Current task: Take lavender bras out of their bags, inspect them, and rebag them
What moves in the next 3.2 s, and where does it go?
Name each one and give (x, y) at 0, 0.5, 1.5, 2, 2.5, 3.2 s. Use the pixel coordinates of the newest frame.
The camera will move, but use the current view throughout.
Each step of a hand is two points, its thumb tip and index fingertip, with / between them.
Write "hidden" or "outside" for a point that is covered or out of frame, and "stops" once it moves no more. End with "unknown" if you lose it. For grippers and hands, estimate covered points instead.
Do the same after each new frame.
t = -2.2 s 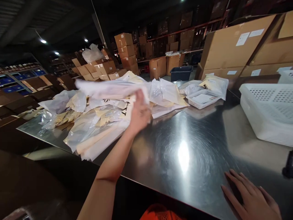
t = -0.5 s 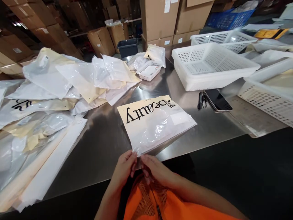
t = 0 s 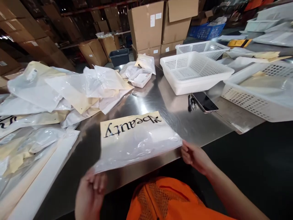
cream and clear bag printed 'beauty': (136, 141) (119, 137) (147, 132) (142, 131) (116, 138) (111, 133)
lavender bra: hidden hidden hidden (161, 175) (192, 136) (153, 146)
left hand: (96, 166)/(88, 184) (160, 122)/(161, 136) (147, 160)/(149, 151) (123, 144)/(125, 139) (102, 160)/(104, 154) (137, 155)/(103, 135)
right hand: (183, 138)/(188, 149) (168, 154)/(161, 143) (152, 158)/(147, 151) (181, 151)/(176, 146) (198, 106)/(194, 99) (152, 98)/(148, 104)

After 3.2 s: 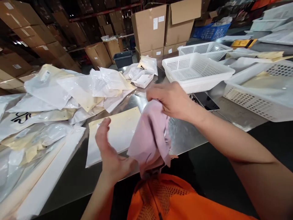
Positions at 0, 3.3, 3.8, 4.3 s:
lavender bra: (152, 137) (150, 139) (140, 142) (147, 153)
left hand: (138, 146)/(110, 126) (95, 161)/(93, 156) (19, 179)/(27, 170) (70, 182)/(71, 188)

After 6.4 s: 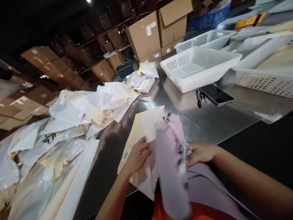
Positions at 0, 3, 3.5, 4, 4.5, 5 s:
cream and clear bag printed 'beauty': (144, 144) hidden (252, 11) hidden hidden hidden
crumpled cream and clear bag: (57, 160) (57, 160) (57, 160) (57, 160) (61, 156) (40, 157)

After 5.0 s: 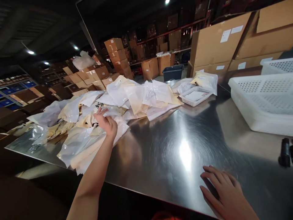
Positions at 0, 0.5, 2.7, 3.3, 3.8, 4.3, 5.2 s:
crumpled cream and clear bag: (98, 119) (184, 168) hidden (185, 170) (200, 170) (223, 175) (209, 171)
clear plastic cup insert: hidden hidden hidden hidden hidden (206, 188) outside
left hand: (106, 117)/(108, 113) (143, 189)/(150, 185) unknown
right hand: (202, 186)/(200, 178) (203, 196)/(195, 192) unknown

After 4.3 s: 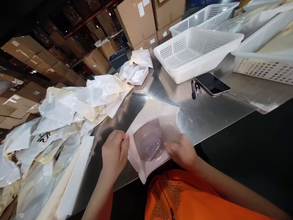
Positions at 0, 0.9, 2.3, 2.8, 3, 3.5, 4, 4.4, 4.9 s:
crumpled cream and clear bag: (153, 131) (148, 134) (137, 138) (103, 157) (114, 150) (138, 144) stops
lavender bra: (149, 141) hidden (156, 131) (223, 80) (187, 112) (146, 148) (143, 155) (144, 151) (138, 161)
clear plastic cup insert: (152, 147) (161, 179) hidden hidden hidden hidden hidden hidden hidden
left hand: (124, 135)/(125, 143) (159, 194)/(148, 160) (122, 151)/(119, 145) (105, 140)/(102, 128) (141, 144)/(135, 133) (155, 172)/(156, 163) (131, 160)/(129, 146) (137, 153)/(135, 144) (112, 160)/(117, 163)
right hand: (166, 143)/(163, 139) (156, 185)/(154, 154) (157, 131)/(156, 126) (216, 97)/(252, 78) unknown

